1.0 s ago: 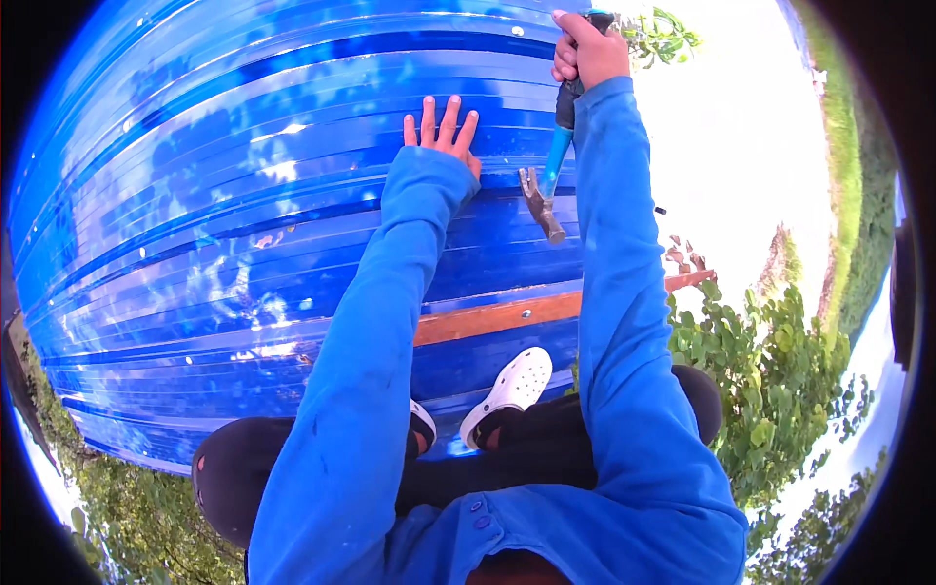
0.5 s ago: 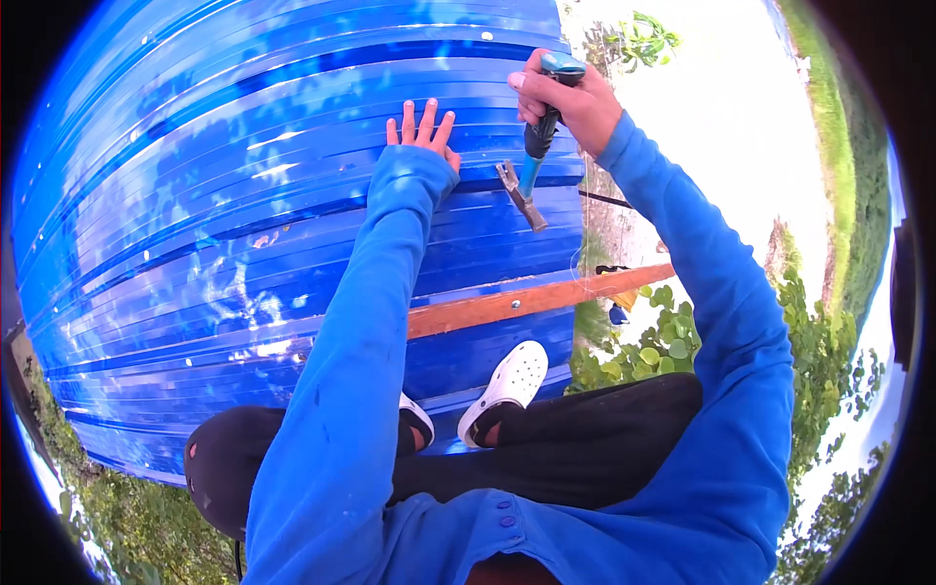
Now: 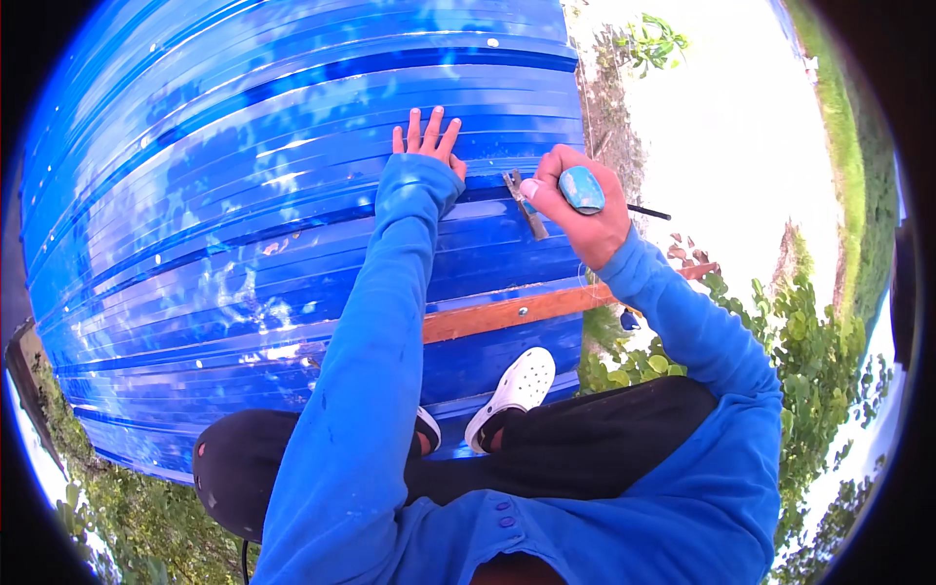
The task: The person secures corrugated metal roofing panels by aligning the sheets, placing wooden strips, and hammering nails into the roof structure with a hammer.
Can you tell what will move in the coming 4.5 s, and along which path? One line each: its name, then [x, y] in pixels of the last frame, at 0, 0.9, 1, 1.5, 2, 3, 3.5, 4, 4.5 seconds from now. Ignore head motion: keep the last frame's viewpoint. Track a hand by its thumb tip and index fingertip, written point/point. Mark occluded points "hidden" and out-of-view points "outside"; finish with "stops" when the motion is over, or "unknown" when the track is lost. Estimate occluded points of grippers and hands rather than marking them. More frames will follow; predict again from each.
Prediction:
claw hammer with blue and black handle: [553, 197] [540, 141] [544, 157] [443, 167] [518, 218] [527, 215] [508, 188] [544, 200] [541, 199]
left hand: [451, 156]/[453, 120] [463, 157]/[460, 120] [478, 155]/[473, 119] [462, 160]/[458, 121] [450, 158]/[452, 125] [440, 148]/[440, 114] [340, 122]/[339, 106] [357, 110]/[356, 97] [305, 98]/[302, 87]
right hand: [524, 185]/[548, 194] [507, 32]/[527, 52] [525, 45]/[548, 64] [436, 204]/[453, 188] [491, 309]/[479, 297] [425, 313]/[423, 289] [483, 184]/[483, 197] [527, 210]/[532, 216] [540, 223]/[540, 217]

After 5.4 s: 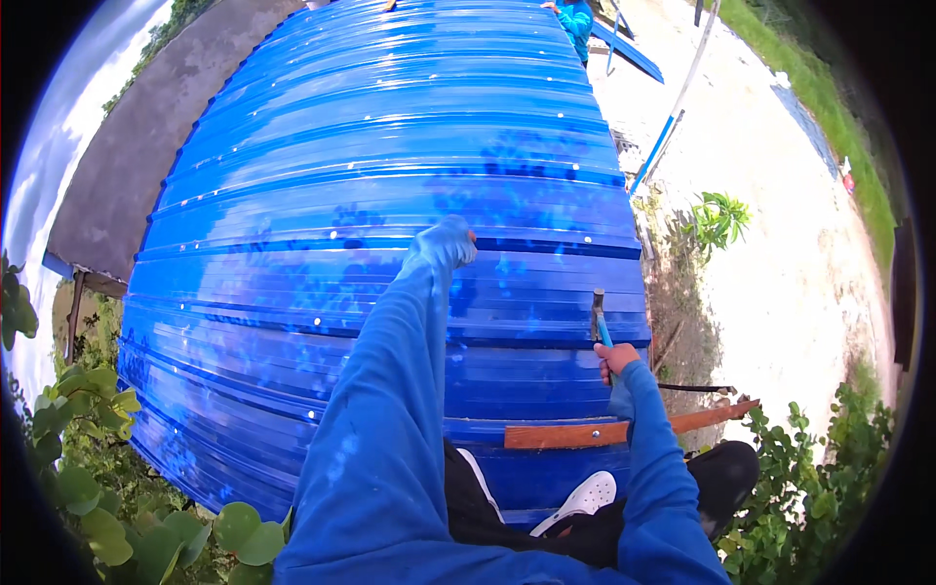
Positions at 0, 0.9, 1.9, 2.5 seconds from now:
claw hammer with blue and black handle: [605, 339] [542, 326] [544, 321] [649, 356]
claw hammer with wooden handle: hidden hidden [309, 249] [578, 250]
left hand: [474, 248]/[475, 243] [459, 304]/[461, 289] [318, 202]/[316, 211] [604, 219]/[590, 227]
right hand: [598, 347]/[603, 358] [543, 349]/[556, 334] [551, 347]/[560, 323] [645, 376]/[653, 363]

